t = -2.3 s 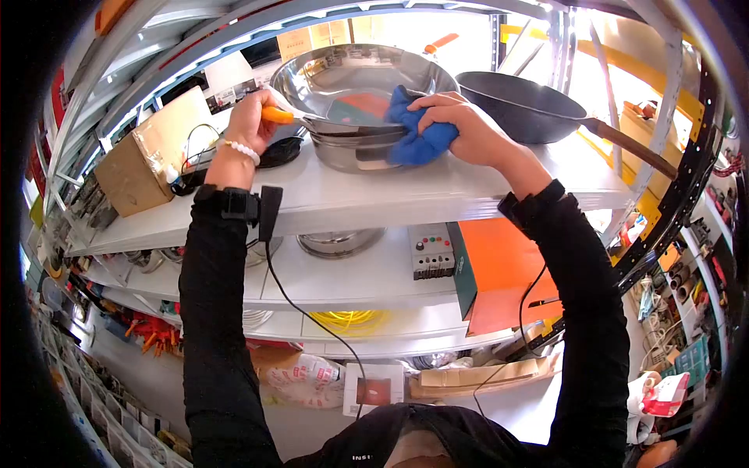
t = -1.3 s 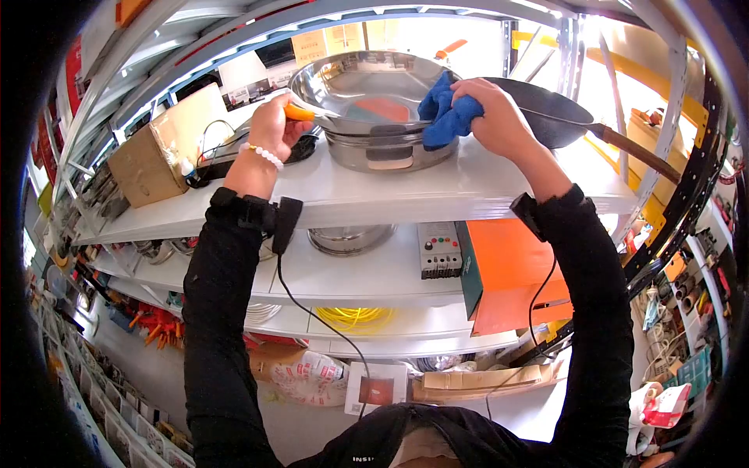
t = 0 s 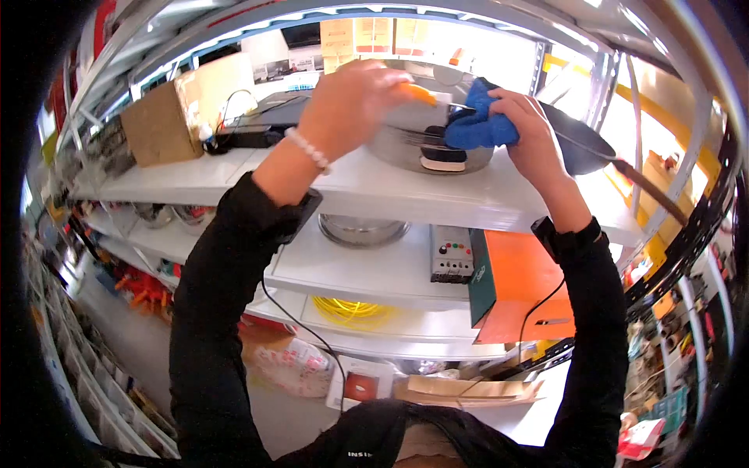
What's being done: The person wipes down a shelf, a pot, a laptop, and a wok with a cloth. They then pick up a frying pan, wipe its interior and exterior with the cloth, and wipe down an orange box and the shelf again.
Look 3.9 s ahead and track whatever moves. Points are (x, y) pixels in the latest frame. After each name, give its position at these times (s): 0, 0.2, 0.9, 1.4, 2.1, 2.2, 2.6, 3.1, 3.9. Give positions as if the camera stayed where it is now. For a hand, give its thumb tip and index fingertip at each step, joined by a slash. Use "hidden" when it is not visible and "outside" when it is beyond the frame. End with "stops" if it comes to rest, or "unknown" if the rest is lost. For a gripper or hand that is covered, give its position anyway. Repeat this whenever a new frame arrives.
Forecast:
blue and gray cloth: (477, 121) (498, 120) (418, 104) (531, 93) (408, 121) (360, 125) (404, 122) (329, 110) (350, 46)
steel wok with orange handles: (427, 94) (373, 95) (370, 97) (430, 104) (382, 97) (360, 92) (377, 96) (414, 85) (427, 92)
left hand: (405, 94)/(405, 80) (445, 107)/(426, 98) (342, 79)/(341, 78) (393, 90)/(395, 85) (330, 102)/(351, 81) (329, 101)/(352, 80) (319, 104)/(347, 83) (297, 77)/(309, 63) (338, 49)/(348, 26)
right hand: (508, 129)/(495, 109) (519, 124)/(512, 109) (462, 119)/(440, 86) (561, 108)/(553, 82) (422, 119)/(408, 110) (384, 113)/(364, 102) (429, 117)/(404, 100) (379, 139)/(344, 83) (515, 117)/(530, 117)

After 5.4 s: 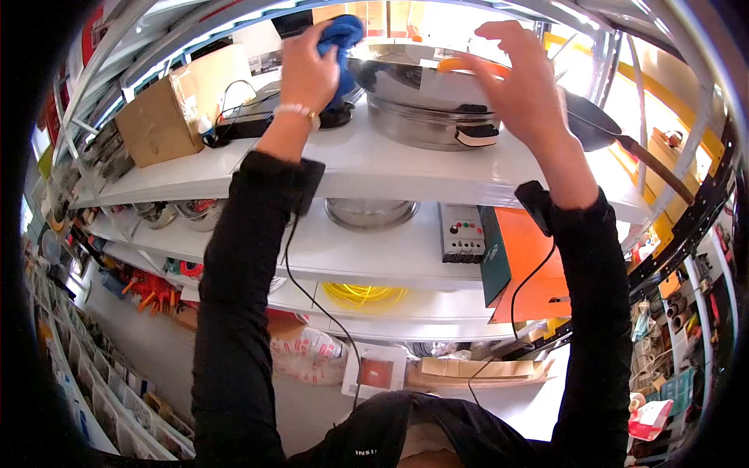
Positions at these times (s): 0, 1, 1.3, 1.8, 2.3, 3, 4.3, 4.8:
blue and gray cloth: (342, 53) (412, 150) (378, 143) (491, 172) (370, 150) (455, 174) (539, 168) (539, 172)
steel wok with orange handles: (421, 76) (445, 81) (445, 81) (445, 81) (445, 81) (445, 81) (441, 81) (429, 75)
steel pot with short side handles: (431, 125) (431, 125) (431, 125) (431, 125) (431, 125) (431, 125) (462, 127) (430, 124)
left hand: (332, 52)/(326, 28) (424, 138)/(398, 123) (387, 125)/(363, 113) (490, 167)/(479, 151) (377, 135)/(361, 122) (400, 156)/(409, 149) (448, 149)/(466, 131) (394, 136)/(408, 122)
right hand: (473, 62)/(486, 47) (487, 148)/(492, 130) (488, 149)/(482, 130) (487, 149)/(486, 135) (499, 138)/(499, 125) (471, 198)/(462, 154) (546, 150)/(550, 127) (548, 145)/(547, 138)

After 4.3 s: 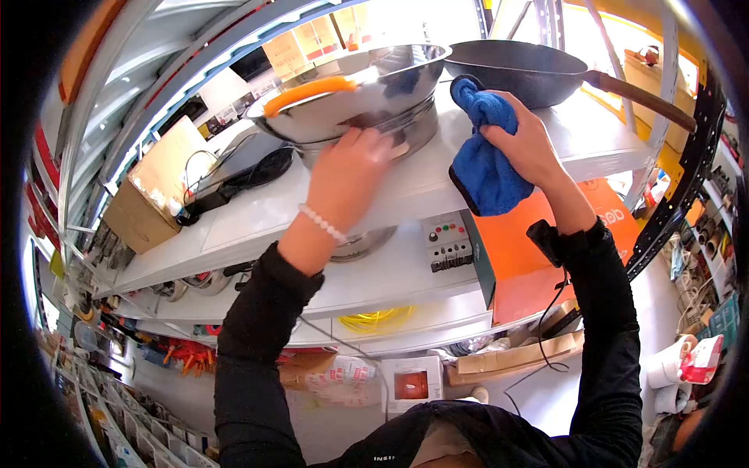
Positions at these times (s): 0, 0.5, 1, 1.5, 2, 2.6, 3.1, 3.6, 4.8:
blue and gray cloth: (486, 152) (490, 156) (439, 148) (417, 212) (471, 170) (465, 123) (468, 150) (324, 208) (577, 152)
steel wok with orange handles: (351, 96) (342, 93) (337, 102) (343, 96) stops
steel pot with short side handles: (392, 135) (366, 141) (357, 147) (364, 143) (355, 146) (355, 146) (355, 146) (355, 146) (360, 139)
left hand: (373, 170)/(384, 143) (316, 176)/(321, 158) (321, 179)/(322, 160) (323, 178)/(321, 162) (299, 205)/(289, 192) (268, 208)/(271, 203) (274, 209)/(274, 210) (273, 206)/(275, 205) (327, 171)/(306, 172)
right hand: (485, 129)/(485, 97) (486, 121)/(490, 110) (414, 144)/(436, 129) (415, 195)/(417, 157) (459, 184)/(450, 140) (436, 115)/(432, 101) (449, 146)/(440, 122) (340, 242)/(310, 215) (579, 156)/(583, 138)

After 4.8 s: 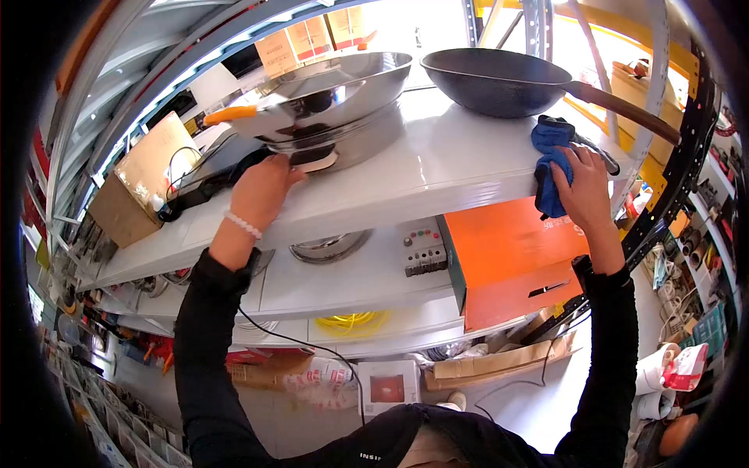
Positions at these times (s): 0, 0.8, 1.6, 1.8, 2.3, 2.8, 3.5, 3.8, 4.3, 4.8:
blue and gray cloth: (555, 161) (341, 218) (252, 230) (206, 243) (187, 223) (247, 194) (442, 168) (491, 156) (385, 174) (465, 177)
left hand: (303, 173)/(284, 173) (221, 230)/(213, 215) (228, 249)/(227, 218) (180, 251)/(196, 233) (174, 232)/(181, 217) (250, 214)/(230, 194) (445, 213)/(414, 153) (492, 207)/(481, 149) (370, 211)/(346, 179) (456, 224)/(455, 159)
right hand: (556, 165)/(562, 147) (346, 238)/(336, 193) (235, 227)/(249, 188) (205, 251)/(219, 213) (184, 240)/(201, 214) (252, 216)/(268, 185) (472, 167)/(469, 149) (512, 144)/(516, 135) (416, 196)/(421, 158) (488, 187)/(488, 155)

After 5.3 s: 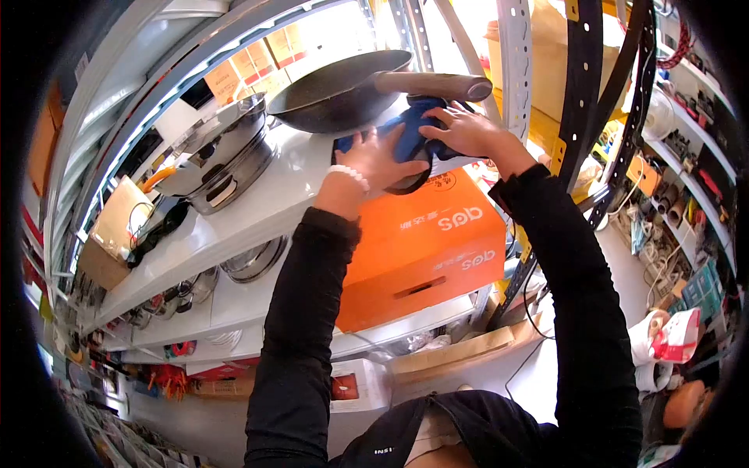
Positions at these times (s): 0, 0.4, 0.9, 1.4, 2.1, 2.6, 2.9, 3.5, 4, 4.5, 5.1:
blue and gray cloth: (410, 135) (416, 154) (422, 149) (387, 156) (407, 156) (415, 164) (403, 166) (411, 151) (435, 163) (582, 204) (358, 189)
black frying pan with wooden handle: (339, 92) (339, 92) (339, 92) (343, 80) (354, 79) (357, 88) (355, 89) (345, 62) (339, 85) (354, 89) (346, 88)
left hand: (420, 171)/(395, 128) (402, 203)/(403, 145) (372, 69)/(404, 97) (419, 144)/(417, 141) (396, 191)/(395, 200) (413, 224)/(404, 222) (415, 224)/(406, 223) (379, 218)/(372, 213) (354, 243)/(351, 241) (363, 261)/(361, 257) (365, 267)/(364, 260)
right hand: (422, 132)/(427, 116) (445, 162)/(444, 131) (422, 139)/(422, 120) (421, 142)/(423, 118) (421, 137)/(433, 114) (447, 126)/(446, 119) (424, 176)/(398, 156) (458, 151)/(463, 117) (513, 141)/(516, 137) (624, 101)/(620, 103) (362, 150)/(359, 116)

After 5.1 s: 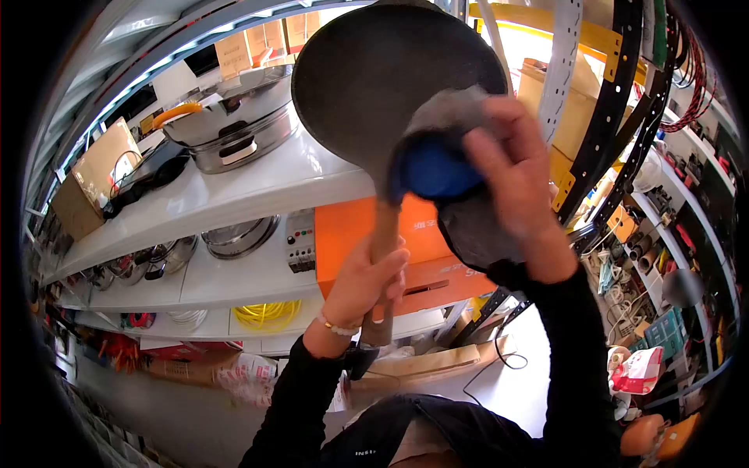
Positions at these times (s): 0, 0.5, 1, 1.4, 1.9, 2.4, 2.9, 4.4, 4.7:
blue and gray cloth: (451, 170) (366, 225) (353, 212) (370, 173) (393, 190) (363, 204) (372, 206) (480, 164) (407, 166)
black frying pan with wooden handle: (392, 82) (392, 104) (387, 95) (385, 88) (384, 90) (384, 88) (387, 91) (411, 93) (419, 84)
left hand: (406, 252)/(401, 247) (331, 220)/(392, 224) (386, 291)/(393, 277) (404, 302)/(404, 286) (398, 304)/(398, 292) (402, 305)/(399, 298) (405, 308)/(401, 302) (303, 214)/(295, 188) (299, 206)/(294, 185)
right hand: (470, 136)/(474, 106) (360, 217)/(362, 204) (358, 191)/(362, 182) (369, 147)/(372, 137) (391, 167)/(393, 159) (367, 185)/(369, 178) (380, 180)/(383, 172) (471, 132)/(483, 131) (384, 161)/(386, 139)

